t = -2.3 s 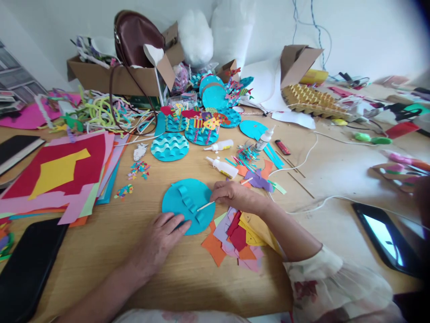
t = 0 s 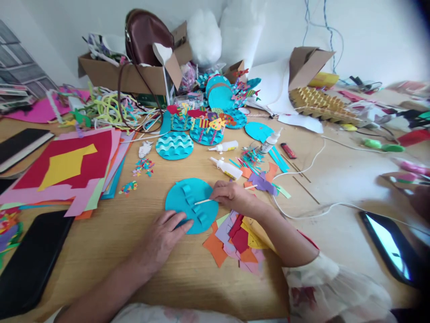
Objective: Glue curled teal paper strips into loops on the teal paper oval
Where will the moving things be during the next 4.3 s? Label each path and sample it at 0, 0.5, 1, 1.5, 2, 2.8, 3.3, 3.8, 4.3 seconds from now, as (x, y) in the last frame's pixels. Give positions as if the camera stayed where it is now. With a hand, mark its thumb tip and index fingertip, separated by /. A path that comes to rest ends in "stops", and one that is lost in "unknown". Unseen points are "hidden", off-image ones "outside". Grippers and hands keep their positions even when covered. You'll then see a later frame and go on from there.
thin pale wooden stick: (220, 196) (218, 196) (218, 196) (219, 196) (215, 189) (213, 190) (213, 190) (217, 186) (247, 210)
left hand: (178, 228)/(193, 222) (180, 229)/(193, 223) (180, 228)/(193, 223) (179, 228)/(193, 223) (180, 227)/(194, 223) (179, 227)/(194, 223) (179, 228)/(194, 223) (180, 229)/(193, 222) (166, 214)/(171, 213)
right hand: (215, 198)/(212, 204) (211, 198)/(211, 206) (211, 197)/(210, 204) (214, 199)/(211, 207) (209, 189)/(205, 195) (207, 191)/(209, 201) (206, 191)/(208, 200) (214, 184)/(211, 188) (245, 212)/(242, 213)

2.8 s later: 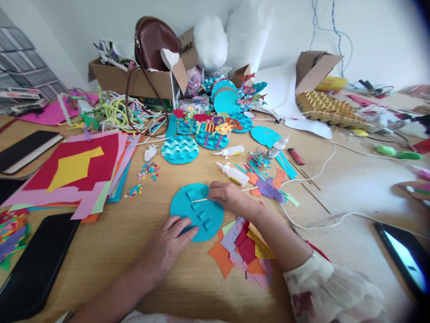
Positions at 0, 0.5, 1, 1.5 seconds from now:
thin pale wooden stick: (219, 196) (219, 196) (224, 192) (255, 219)
left hand: (184, 233)/(199, 230) (184, 234)/(199, 230) (185, 235)/(198, 229) (172, 220)/(176, 220)
right hand: (212, 197)/(215, 207) (212, 197)/(214, 207) (220, 190)/(217, 195) (254, 221)/(250, 222)

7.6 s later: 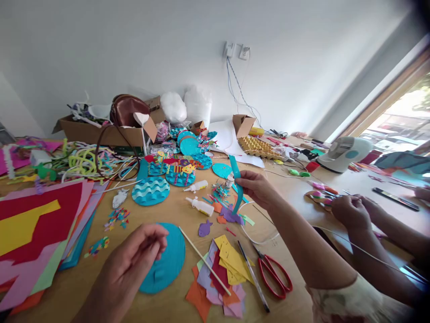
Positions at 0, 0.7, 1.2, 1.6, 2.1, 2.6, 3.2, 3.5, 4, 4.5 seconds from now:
teal paper strip: (238, 181) (154, 280) (144, 268) (126, 263) (115, 266) (114, 276) (122, 249) stops
clear glue bottle with yellow label: (202, 206) (202, 206) (202, 206) (202, 206) (201, 204) (202, 209) (171, 214) (157, 213) (152, 215) (149, 217)
left hand: (163, 242)/(166, 242) (168, 297)/(157, 309) (154, 276)/(153, 284) (135, 269)/(137, 263) (124, 272)/(125, 247) (115, 293)/(127, 281) (129, 291)/(148, 274) (128, 290)/(146, 272) (136, 289)/(148, 273) (139, 285)/(151, 269)
right hand: (234, 179)/(235, 178) (184, 232)/(185, 236) (165, 231)/(160, 232) (187, 219)/(184, 225) (205, 209)/(205, 201) (199, 214)/(204, 207) (170, 216)/(176, 210) (151, 220)/(159, 209) (146, 223)/(155, 213) (146, 224)/(154, 217)

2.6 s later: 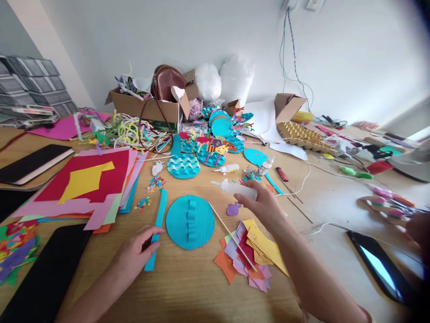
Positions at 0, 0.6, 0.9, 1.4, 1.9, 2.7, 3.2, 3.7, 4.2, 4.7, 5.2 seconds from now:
teal paper strip: (157, 229) (163, 210) stops
clear glue bottle with yellow label: (239, 190) (212, 188) (195, 186) (189, 187) (187, 189) (185, 192) (185, 191) (187, 187) stops
left hand: (158, 241)/(166, 235) (168, 242)/(182, 235) (166, 242)/(180, 233) (171, 243)/(182, 234) (174, 241)/(184, 231) (177, 240)/(185, 227) stops
right hand: (235, 194)/(239, 189) (210, 190)/(213, 187) (188, 191)/(195, 183) (183, 193)/(190, 186) (183, 194)/(189, 189) (182, 196)/(187, 194) (180, 195)/(187, 192) (181, 191)/(187, 187) (180, 191)/(186, 189) (179, 191)/(184, 192) (179, 192)/(186, 188)

